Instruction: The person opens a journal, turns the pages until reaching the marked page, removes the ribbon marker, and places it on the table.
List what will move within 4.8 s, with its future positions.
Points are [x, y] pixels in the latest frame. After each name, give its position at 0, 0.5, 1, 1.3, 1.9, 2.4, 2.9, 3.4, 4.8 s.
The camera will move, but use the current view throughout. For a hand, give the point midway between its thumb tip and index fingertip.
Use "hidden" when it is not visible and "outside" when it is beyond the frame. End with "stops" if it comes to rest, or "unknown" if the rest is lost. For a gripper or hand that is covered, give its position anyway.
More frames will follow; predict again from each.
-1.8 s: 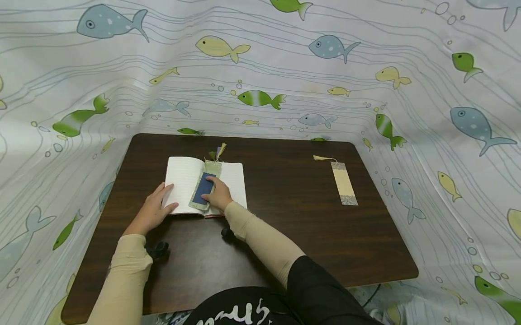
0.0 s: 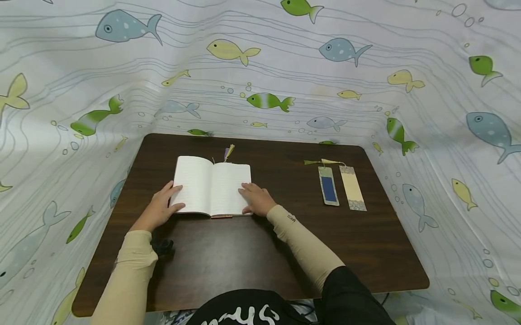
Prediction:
left hand: [177, 196] [177, 197] [175, 194] [168, 187] [174, 194] stops
right hand: [234, 202] [235, 195] [219, 177] [194, 195] [214, 199] [236, 199] [236, 195] [226, 184] [237, 200]

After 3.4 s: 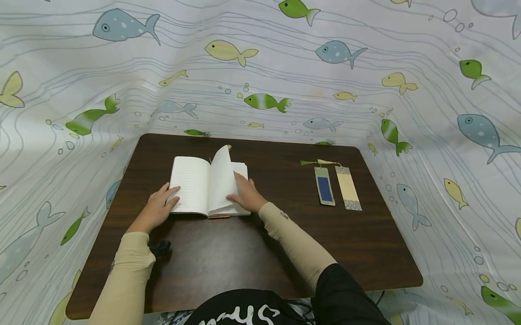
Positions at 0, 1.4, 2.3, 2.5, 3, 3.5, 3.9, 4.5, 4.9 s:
left hand: [172, 194] [173, 196] [172, 195] [171, 192] [163, 185] [173, 196] unknown
right hand: [223, 185] [234, 200] [228, 189] [212, 183] [187, 209] [218, 201] [234, 199] [230, 189] [201, 195]

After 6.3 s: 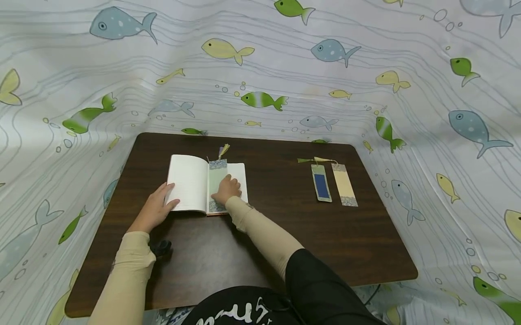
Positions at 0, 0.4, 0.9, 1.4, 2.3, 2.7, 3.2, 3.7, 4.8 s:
pale green bookmark with patterned ends: [217, 186] [226, 183] [295, 183] stops
right hand: [215, 185] [228, 177] [291, 181] unknown

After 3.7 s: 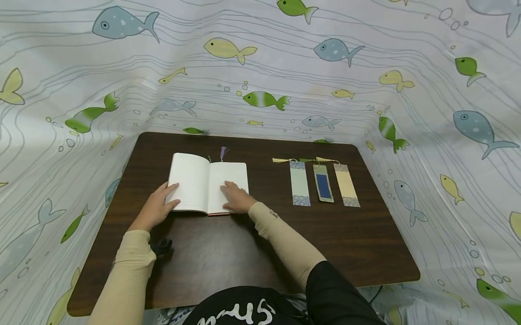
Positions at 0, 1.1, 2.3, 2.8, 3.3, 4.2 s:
right hand: [215, 197] [227, 182] [233, 198] [233, 195] [223, 184] [206, 201]

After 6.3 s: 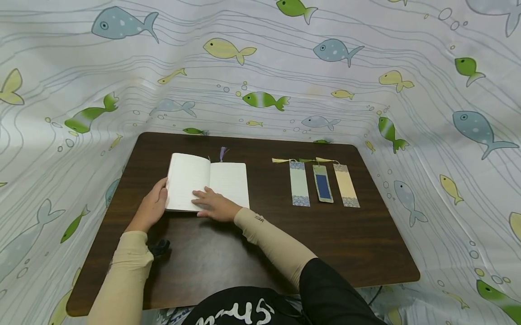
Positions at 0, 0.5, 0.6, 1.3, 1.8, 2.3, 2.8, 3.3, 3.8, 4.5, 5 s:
left hand: [162, 186] [171, 197] [171, 197] [172, 198] [171, 194] [170, 190] [174, 198] [173, 199] [173, 198] [165, 187] [174, 198]
right hand: [188, 209] [222, 199] [230, 197] [236, 189] [212, 181] [195, 205] [223, 201] [232, 198] [229, 184] [190, 210] [214, 201]

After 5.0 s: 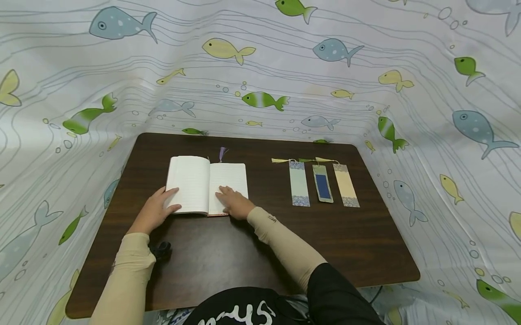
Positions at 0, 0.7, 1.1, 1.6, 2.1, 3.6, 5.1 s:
right hand: [214, 202] [234, 199] [234, 188] [200, 200] [197, 204] [229, 186] [234, 198]

